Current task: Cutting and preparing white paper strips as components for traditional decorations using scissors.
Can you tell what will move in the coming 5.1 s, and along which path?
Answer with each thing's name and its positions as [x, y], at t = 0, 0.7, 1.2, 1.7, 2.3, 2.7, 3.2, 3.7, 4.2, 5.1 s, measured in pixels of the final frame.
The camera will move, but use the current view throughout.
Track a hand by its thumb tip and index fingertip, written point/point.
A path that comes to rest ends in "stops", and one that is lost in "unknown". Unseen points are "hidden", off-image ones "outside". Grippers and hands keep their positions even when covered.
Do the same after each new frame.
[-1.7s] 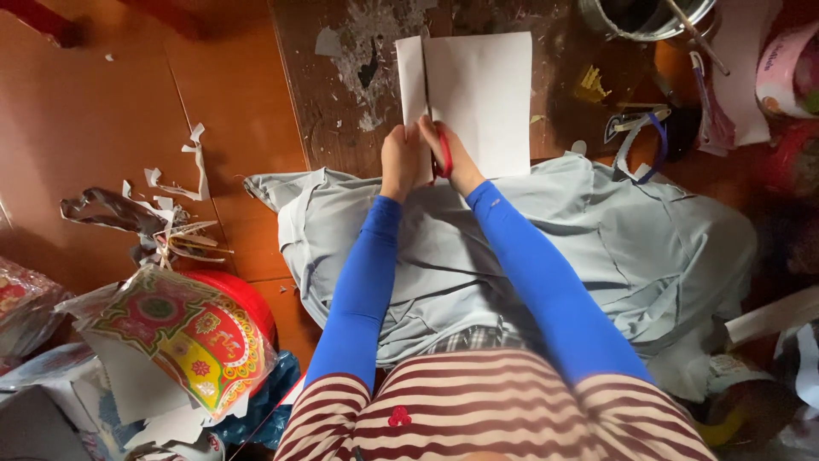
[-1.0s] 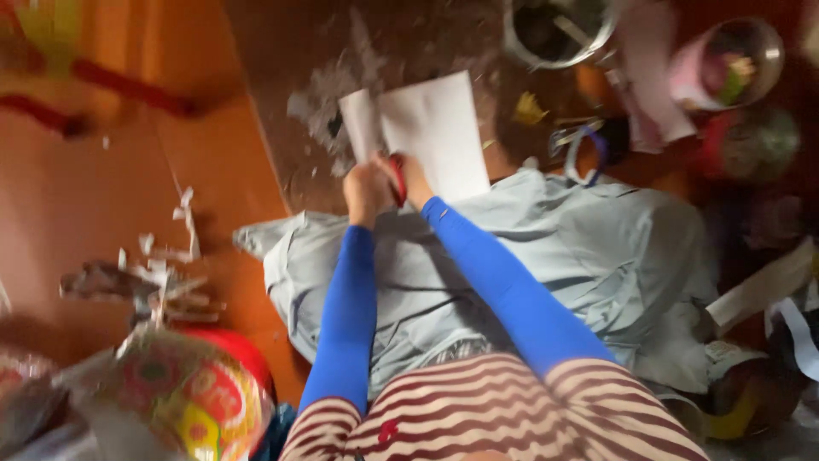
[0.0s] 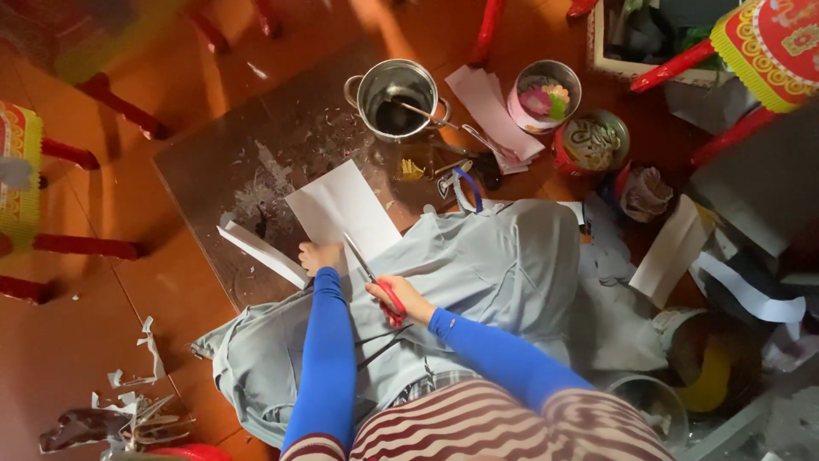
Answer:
red-handled scissors: [377, 284] [373, 287] [391, 301] [397, 301] [391, 306] [376, 317] [383, 283] [408, 261] [367, 312] [348, 334]
large white paper sheet: [343, 215] [305, 223] [108, 458] outside outside stops
folded white paper strip: [262, 252] [262, 252] [262, 252] [262, 252] [262, 252] [253, 274] [285, 256] [378, 307] [294, 282] [312, 322]
left hand: [340, 243]/[306, 246] [295, 246]/[289, 238] [101, 458]/outside outside [174, 450]/[160, 452] [269, 277]/[257, 289] [302, 263]/[301, 259] [373, 315]/[385, 313] [287, 304]/[299, 302] [307, 331]/[314, 343]
right hand: [367, 285]/[376, 298] [366, 287]/[372, 301] [387, 303]/[385, 310] [388, 296]/[388, 305] [384, 304]/[384, 311] [371, 318]/[376, 329] [373, 298]/[375, 294] [384, 291]/[390, 277] [371, 333]/[360, 318] [353, 360]/[342, 343]

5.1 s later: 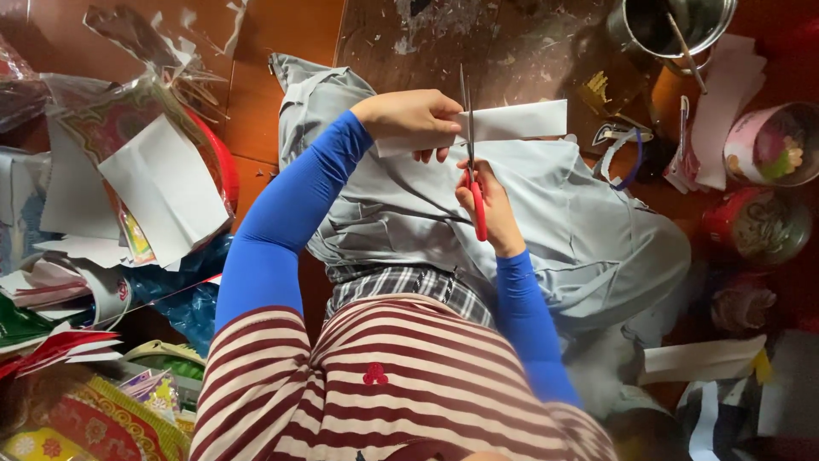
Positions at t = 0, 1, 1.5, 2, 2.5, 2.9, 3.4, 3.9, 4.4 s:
red-handled scissors: [472, 166] [474, 166] [483, 163] [514, 156] [558, 151] [526, 159] [514, 156] [482, 165] [482, 159]
folded white paper strip: [476, 125] [472, 128] [437, 138] [460, 182] [493, 176] [495, 181] [512, 50] [485, 48] [484, 67]
left hand: [460, 128]/[451, 144] [463, 131]/[462, 146] [466, 126]/[457, 143] [487, 177]/[476, 193] [461, 159]/[450, 180] [481, 180]/[514, 160] [494, 86]/[494, 85] [483, 86]/[485, 78] [483, 102]/[484, 100]
right hand: [455, 191]/[459, 168] [462, 183]/[463, 181] [466, 174]/[469, 172] [488, 168]/[508, 142] [522, 162]/[544, 147] [509, 169]/[517, 150] [513, 172]/[490, 159] [470, 181]/[463, 153] [462, 174]/[465, 165]

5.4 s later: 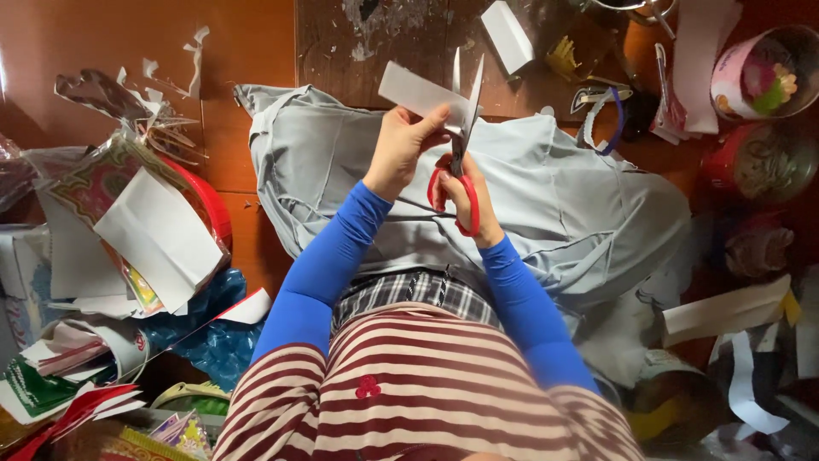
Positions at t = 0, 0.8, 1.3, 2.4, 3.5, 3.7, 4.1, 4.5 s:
red-handled scissors: [459, 156] [467, 151] [464, 152] [455, 164] [449, 167] stops
folded white paper strip: [425, 96] [432, 114] [428, 99] [442, 84] [449, 104] [445, 104] [445, 112] [434, 118]
left hand: [442, 109]/[445, 109] [449, 118]/[453, 123] [460, 120]/[461, 121] [447, 123]/[442, 108] [436, 130]/[438, 135] [434, 129]/[433, 135] [436, 125]/[438, 132] [432, 112]/[432, 112]
right hand: [442, 174]/[439, 164] [448, 175]/[444, 154] [448, 179]/[442, 154] [438, 184]/[438, 172] [441, 189]/[435, 177] [442, 190]/[436, 179] [436, 182]/[431, 177] [435, 187]/[431, 178]

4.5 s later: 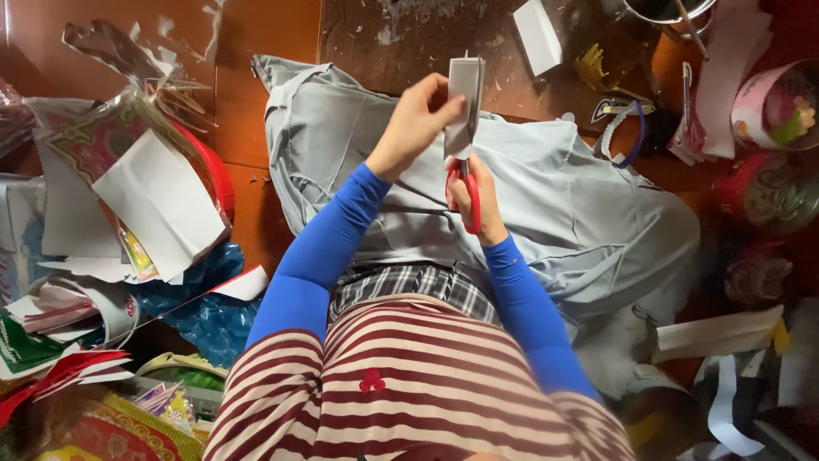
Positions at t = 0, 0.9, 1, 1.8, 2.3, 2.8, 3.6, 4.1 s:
red-handled scissors: [466, 164] [466, 163] [467, 158] [468, 153] [466, 152] [474, 138] [466, 155] [482, 167]
folded white paper strip: [462, 108] [464, 115] [463, 120] [450, 143] [452, 146] [467, 153] [430, 156] [298, 37]
thin white paper offcut: hidden hidden hidden hidden hidden [486, 117] [377, 74] [313, 50]
left hand: [461, 102]/[461, 101] [467, 101]/[466, 105] [468, 103]/[465, 107] [464, 120]/[458, 125] [454, 119]/[456, 120] [467, 121]/[464, 127] [449, 140]/[450, 143] [331, 58]/[330, 59]
right hand: [452, 179]/[449, 169] [452, 177]/[449, 173] [452, 176]/[450, 173] [454, 179]/[453, 171] [456, 179]/[451, 169] [455, 163]/[450, 159] [457, 189]/[452, 181] [465, 187]/[461, 181]

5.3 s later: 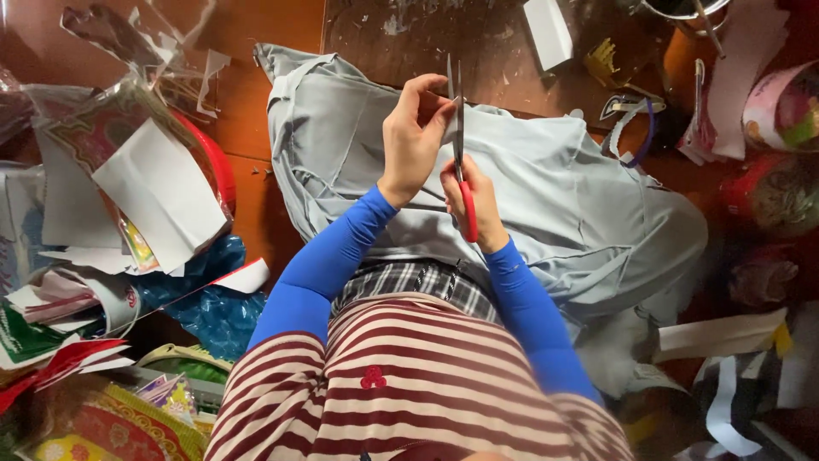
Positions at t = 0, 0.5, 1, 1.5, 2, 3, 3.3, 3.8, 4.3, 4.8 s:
left hand: [450, 105]/[441, 81] [453, 112]/[448, 111] [454, 120]/[449, 127] [454, 125]/[451, 130] [457, 116]/[453, 119] [457, 116]/[456, 120] [454, 111]/[451, 114] [452, 112]/[447, 118] [454, 117]/[450, 121] [455, 111]/[451, 112]
right hand: [443, 178]/[444, 175] [447, 180]/[446, 174] [447, 180]/[444, 166] [454, 183]/[451, 172] [450, 178]/[447, 158] [452, 177]/[451, 168] [448, 175]/[444, 160] [448, 179]/[445, 161] [453, 181]/[450, 172] [452, 178]/[449, 159]

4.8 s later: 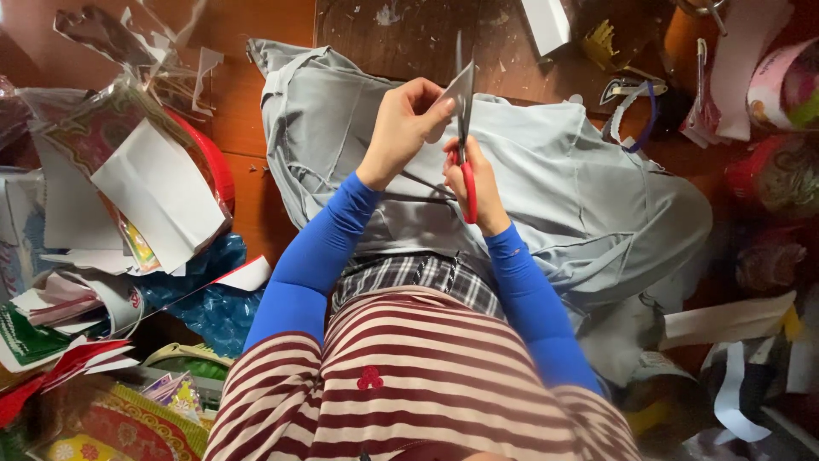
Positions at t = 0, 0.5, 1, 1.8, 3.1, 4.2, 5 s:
folded white paper strip: [454, 95] [458, 92] [460, 101] [454, 94] [464, 93] [465, 67] [477, 74]

